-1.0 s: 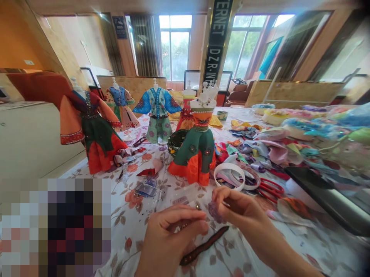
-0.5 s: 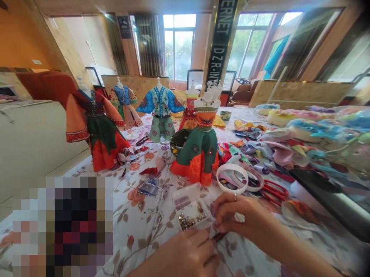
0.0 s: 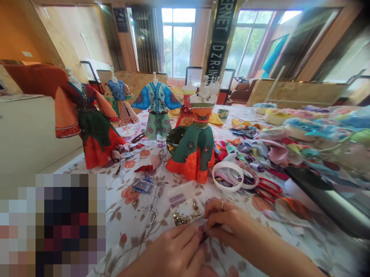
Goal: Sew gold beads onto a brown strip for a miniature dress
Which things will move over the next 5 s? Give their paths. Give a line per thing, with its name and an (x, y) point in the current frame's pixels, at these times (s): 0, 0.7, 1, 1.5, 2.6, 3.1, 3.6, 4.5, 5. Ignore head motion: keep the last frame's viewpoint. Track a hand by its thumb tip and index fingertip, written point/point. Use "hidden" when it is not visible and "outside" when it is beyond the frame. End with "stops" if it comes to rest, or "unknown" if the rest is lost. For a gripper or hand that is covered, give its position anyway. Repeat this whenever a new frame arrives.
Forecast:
brown fabric strip: (204, 237) (197, 242) (197, 241) (197, 241) (196, 241) (198, 241) (199, 241) (196, 240) (195, 239)
left hand: (218, 268)/(206, 248) (214, 275)/(202, 247) (211, 273)/(202, 248) (213, 272)/(202, 248) outside/(203, 267) outside/(201, 272) outside/(199, 273) (197, 271)/(196, 273) (193, 269)/(197, 273)

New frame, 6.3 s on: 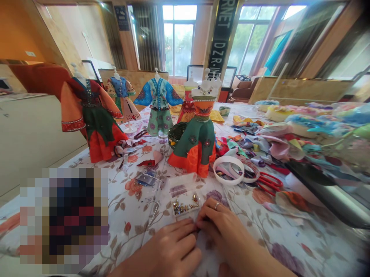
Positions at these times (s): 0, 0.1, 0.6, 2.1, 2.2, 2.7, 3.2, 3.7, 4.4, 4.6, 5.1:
brown fabric strip: (197, 229) (197, 229) (197, 229) (193, 239) (193, 239) (196, 234) (198, 233) (197, 234) (200, 227) (197, 233) (197, 233)
clear plastic box of gold beads: (186, 202) (186, 202) (186, 202) (184, 189) stops
left hand: (201, 271)/(200, 257) (200, 268)/(199, 258) (201, 267)/(198, 260) (193, 224)/(196, 218) (196, 224)/(197, 219) (199, 236)/(197, 231) (201, 236)/(195, 237) (208, 254)/(193, 242) (203, 234)/(192, 237) (194, 218)/(190, 225) (191, 216)/(192, 223)
right hand: (204, 217)/(199, 227) (204, 218)/(199, 228) (201, 218)/(198, 230) (201, 226)/(196, 226) (202, 225)/(196, 226) (202, 224)/(197, 224) (202, 220)/(198, 220) (202, 216)/(199, 226) (210, 211)/(204, 212) (218, 190)/(212, 184) (232, 183)/(228, 184)

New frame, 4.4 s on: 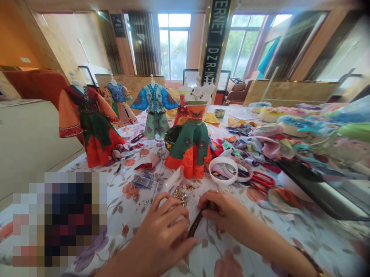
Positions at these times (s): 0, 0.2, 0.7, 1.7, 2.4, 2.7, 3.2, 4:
white tape roll: (223, 171) (223, 171) (223, 170) (197, 179) (185, 184) (187, 190) (193, 187) (194, 191)
left hand: (198, 232)/(188, 236) (190, 218)/(186, 225) (187, 216)/(188, 222) (188, 211)/(198, 198) (193, 203)/(197, 209) (200, 213)/(202, 209) (197, 210)/(204, 202) (205, 219)/(218, 210)
right hand: (206, 211)/(201, 212) (213, 190)/(208, 185) (227, 183)/(223, 184) (222, 205)/(201, 198) (217, 207)/(203, 204) (219, 210)/(200, 205) (223, 191)/(220, 187) (220, 191)/(217, 201)

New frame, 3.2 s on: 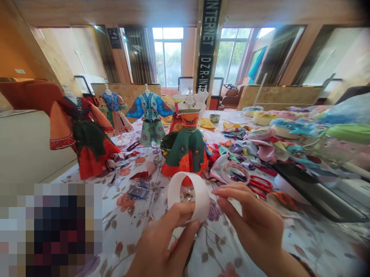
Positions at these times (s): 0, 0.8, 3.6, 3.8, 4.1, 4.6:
white tape roll: (188, 199) (190, 203) hidden (189, 213) (191, 206) (202, 177)
left hand: (194, 222)/(201, 213) (203, 232)/(216, 221) unknown
right hand: (220, 200)/(216, 197) (218, 200)/(214, 211) (244, 185)/(245, 191) (241, 187)/(244, 194) (209, 216)/(215, 226) (215, 194)/(217, 198)

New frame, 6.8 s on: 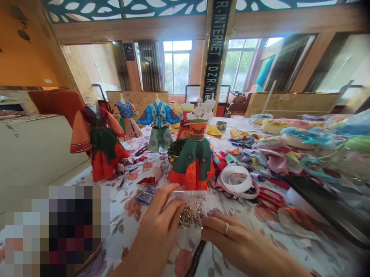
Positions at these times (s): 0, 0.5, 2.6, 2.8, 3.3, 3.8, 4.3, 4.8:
left hand: (176, 202)/(185, 206) (173, 208)/(186, 206) (187, 212)/(186, 205) (183, 212)/(185, 217) (180, 208)/(184, 220) (182, 207)/(187, 218) (183, 210)/(187, 219) (183, 219)/(185, 223)
right hand: (211, 232)/(201, 241) (209, 239)/(200, 244) (202, 241)/(201, 248) (200, 242)/(201, 249) (200, 241)/(200, 249) (198, 240)/(199, 247) stops

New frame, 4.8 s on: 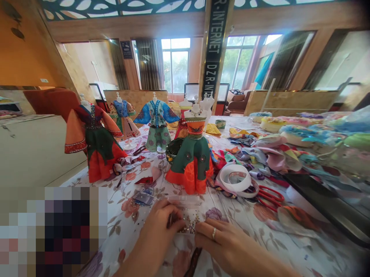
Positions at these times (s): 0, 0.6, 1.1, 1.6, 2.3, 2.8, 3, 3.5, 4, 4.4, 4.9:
clear plastic box of gold beads: (187, 220) (185, 222) (186, 209) stops
tiny gold bead: hidden hidden (182, 213) (199, 229) (198, 229) (197, 227) (196, 225) hidden hidden hidden hidden
left hand: (181, 219)/(183, 224) (169, 214)/(177, 218) (178, 209)/(182, 217) (194, 226)/(197, 224) (196, 225)/(198, 233) (193, 223)/(196, 232) (191, 222)/(194, 231) (185, 216)/(190, 225) (196, 226)/(203, 239) (198, 229)/(204, 241) (203, 235)/(204, 247)
right hand: (197, 241)/(196, 247) (199, 246)/(194, 247) (201, 240)/(196, 249) (201, 232)/(201, 235) (206, 228)/(203, 239) (207, 225)/(203, 235) (207, 224)/(199, 232) (213, 220)/(188, 215) (208, 228)/(195, 230) (204, 237)/(197, 236) (201, 233)/(201, 238)

